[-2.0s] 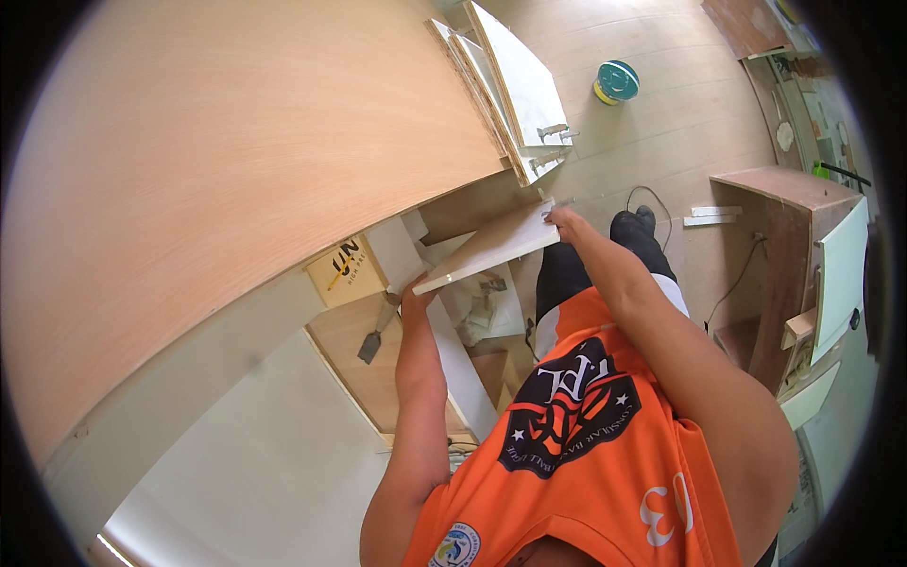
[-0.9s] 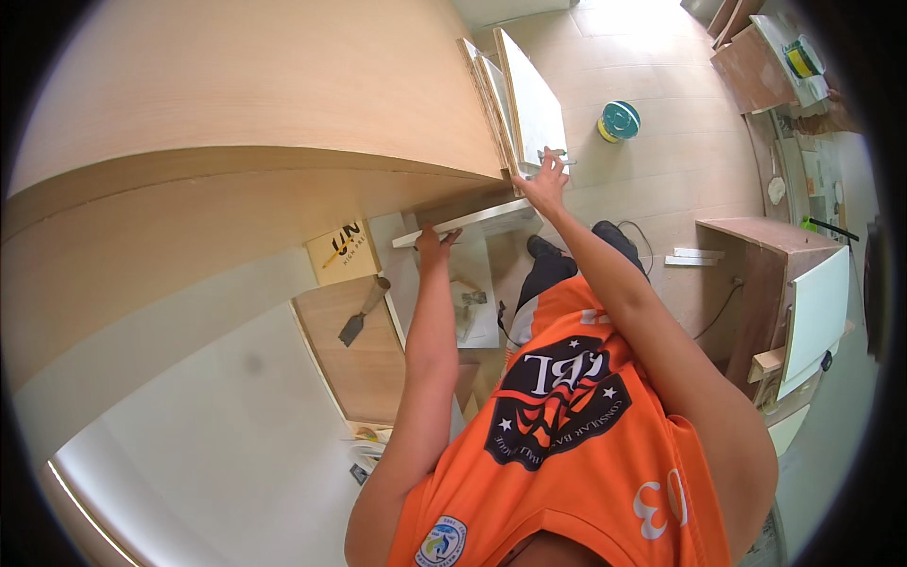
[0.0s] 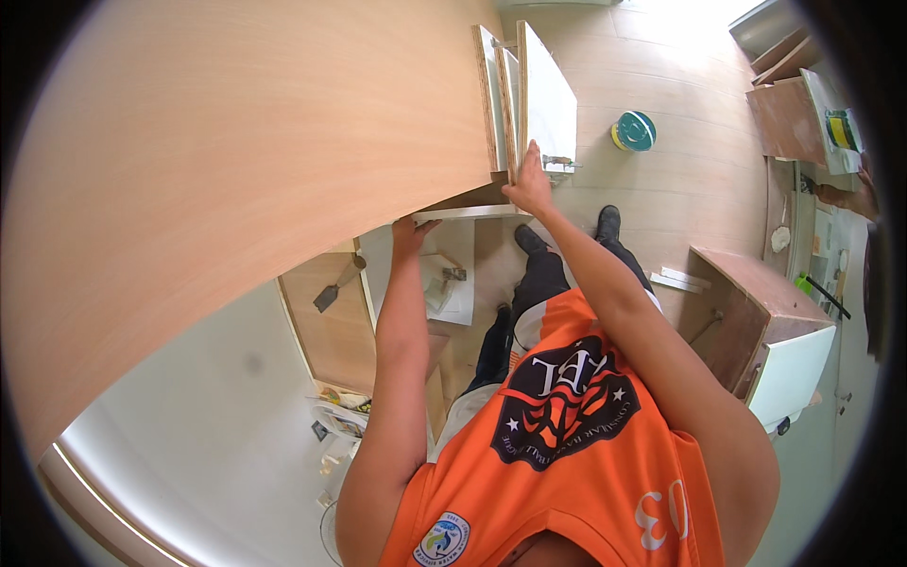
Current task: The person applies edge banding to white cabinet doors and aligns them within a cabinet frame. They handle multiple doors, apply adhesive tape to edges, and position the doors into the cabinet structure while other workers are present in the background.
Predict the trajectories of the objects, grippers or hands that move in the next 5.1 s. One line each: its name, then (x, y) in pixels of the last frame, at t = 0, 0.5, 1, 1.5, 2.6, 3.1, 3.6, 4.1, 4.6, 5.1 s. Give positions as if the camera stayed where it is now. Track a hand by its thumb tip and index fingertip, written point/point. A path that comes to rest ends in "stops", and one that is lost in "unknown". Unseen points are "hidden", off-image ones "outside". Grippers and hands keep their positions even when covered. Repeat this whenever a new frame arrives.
large white hinged cabinet door: (548, 102) (550, 104) (552, 105) (546, 110) (542, 114) (589, 103) (620, 111) (700, 178) (794, 382) (783, 506)
smaller white hinged cabinet door: (513, 111) (517, 111) (518, 110) (517, 113) (506, 126) (550, 136) (550, 136) (550, 136) hidden hidden
left hand: (414, 208)/(420, 205) (416, 197)/(414, 190) (410, 180)/(414, 179) (408, 179)/(412, 180) (449, 290)/(453, 293) (499, 286)/(497, 290) (578, 206)/(572, 207) (720, 188)/(721, 172) unknown
right hand: (506, 186)/(537, 142) (515, 186)/(543, 146) (517, 187)/(546, 147) (512, 189)/(540, 149) (511, 125)/(539, 103) (601, 123)/(601, 118) (675, 195)/(670, 185) (741, 413)/(751, 397) outside/(717, 560) (694, 558)/(700, 555)

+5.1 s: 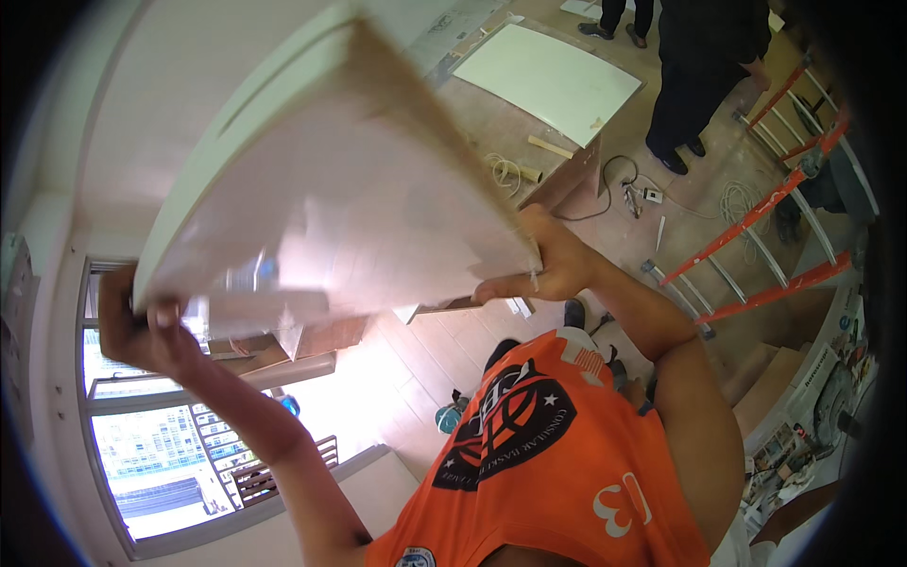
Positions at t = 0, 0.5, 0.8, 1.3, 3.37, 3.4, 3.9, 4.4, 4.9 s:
large white hinged cabinet door: (340, 198) (411, 122) (421, 99) (501, 95) (512, 126) (515, 125) (524, 138) (527, 147) (535, 151)
left hand: (158, 305)/(147, 272) (250, 62)/(305, 69) (378, 42)/(385, 61) (466, 26)/(470, 52) (513, 79)/(512, 92) (514, 78)/(513, 91) (512, 80)/(511, 94) (514, 78)/(514, 90) (517, 76)/(517, 88)
right hand: (485, 296)/(478, 267) (539, 210)/(527, 160) (547, 195)/(547, 174) (596, 185)/(607, 157) (622, 191)/(607, 170) (622, 191)/(608, 171) (630, 192)/(603, 166) stops

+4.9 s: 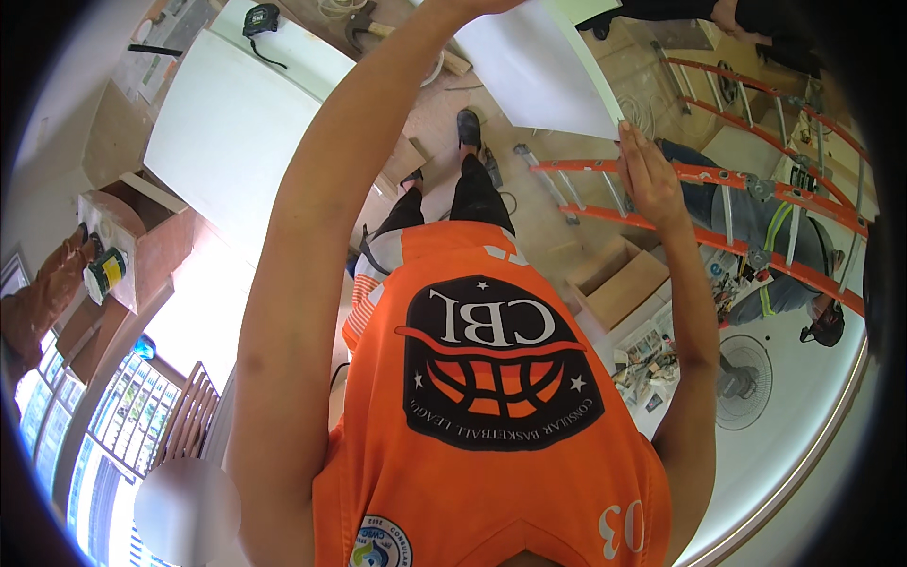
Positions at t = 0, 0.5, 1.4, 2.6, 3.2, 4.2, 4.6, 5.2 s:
large white hinged cabinet door: (527, 60) (532, 64) (514, 35) (529, 7) outside outside outside outside
left hand: outside outside outside outside (595, 136)/(610, 130) (622, 112)/(619, 99) (604, 82)/(607, 60) (617, 79)/(606, 63)
right hand: (627, 150)/(626, 123) (624, 146)/(626, 120) (615, 141)/(616, 125) (618, 131)/(619, 123) (576, 138)/(595, 113) (591, 115)/(600, 100) (555, 63)/(560, 48) (548, 66)/(555, 52)

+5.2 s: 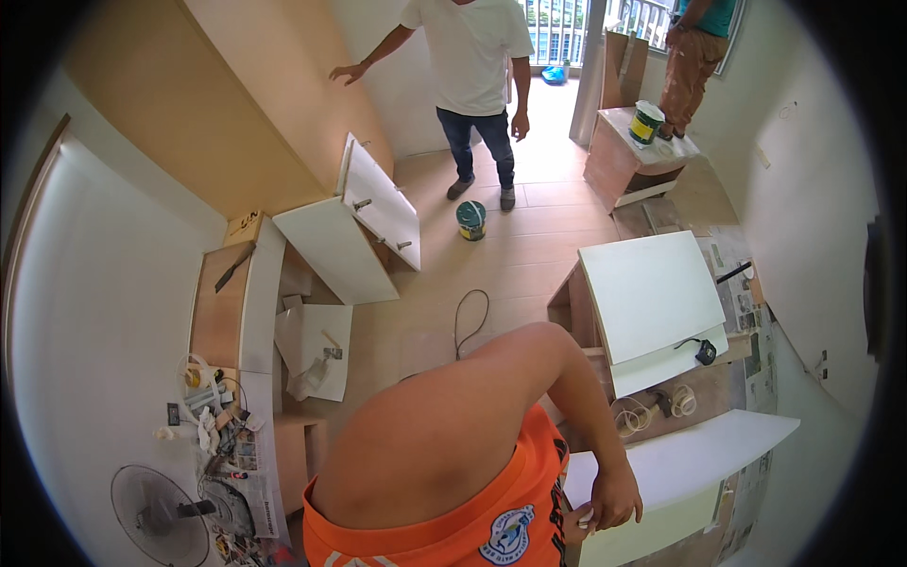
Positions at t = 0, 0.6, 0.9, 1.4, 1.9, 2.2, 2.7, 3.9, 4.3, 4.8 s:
large white hinged cabinet door: (683, 459) (685, 461) (684, 463) (694, 459) (688, 444) (686, 418) (677, 406) (682, 402) (684, 400) (681, 410)
left hand: (589, 530)/(593, 530) (588, 525)/(596, 518) (582, 528)/(591, 522) (578, 512)/(588, 513) (631, 476)/(655, 449) (628, 435)/(644, 406) (628, 396)/(630, 376) (568, 345)/(572, 346) (463, 283)/(464, 286) (462, 288)/(462, 292)
right hand: (594, 497)/(593, 508) (592, 500)/(592, 514) (598, 483)/(601, 491) (580, 499)/(584, 505) (578, 464)/(610, 478) (581, 415)/(627, 426) (579, 380)/(625, 384) (582, 404)/(620, 406) (583, 422)/(618, 420) (570, 434)/(608, 434)

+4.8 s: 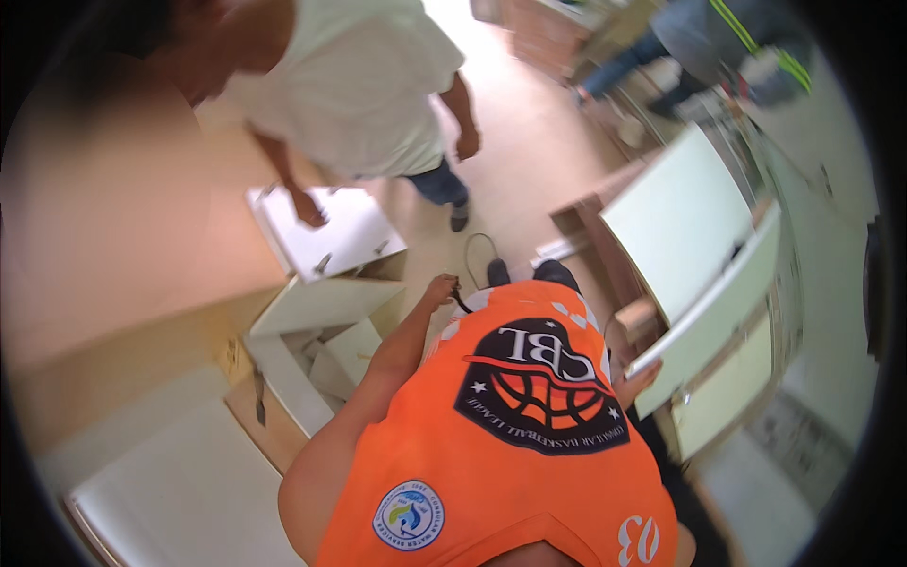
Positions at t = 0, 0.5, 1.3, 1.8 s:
large white hinged cabinet door: (716, 315) (720, 306) (748, 262) hidden
left hand: (458, 278)/(459, 278) (547, 233)/(550, 229) (467, 145)/(466, 141) (436, 211)/(438, 217)
right hand: (628, 370)/(660, 360) (620, 384)/(666, 372) (706, 309)/(707, 308) (547, 59)/(546, 65)

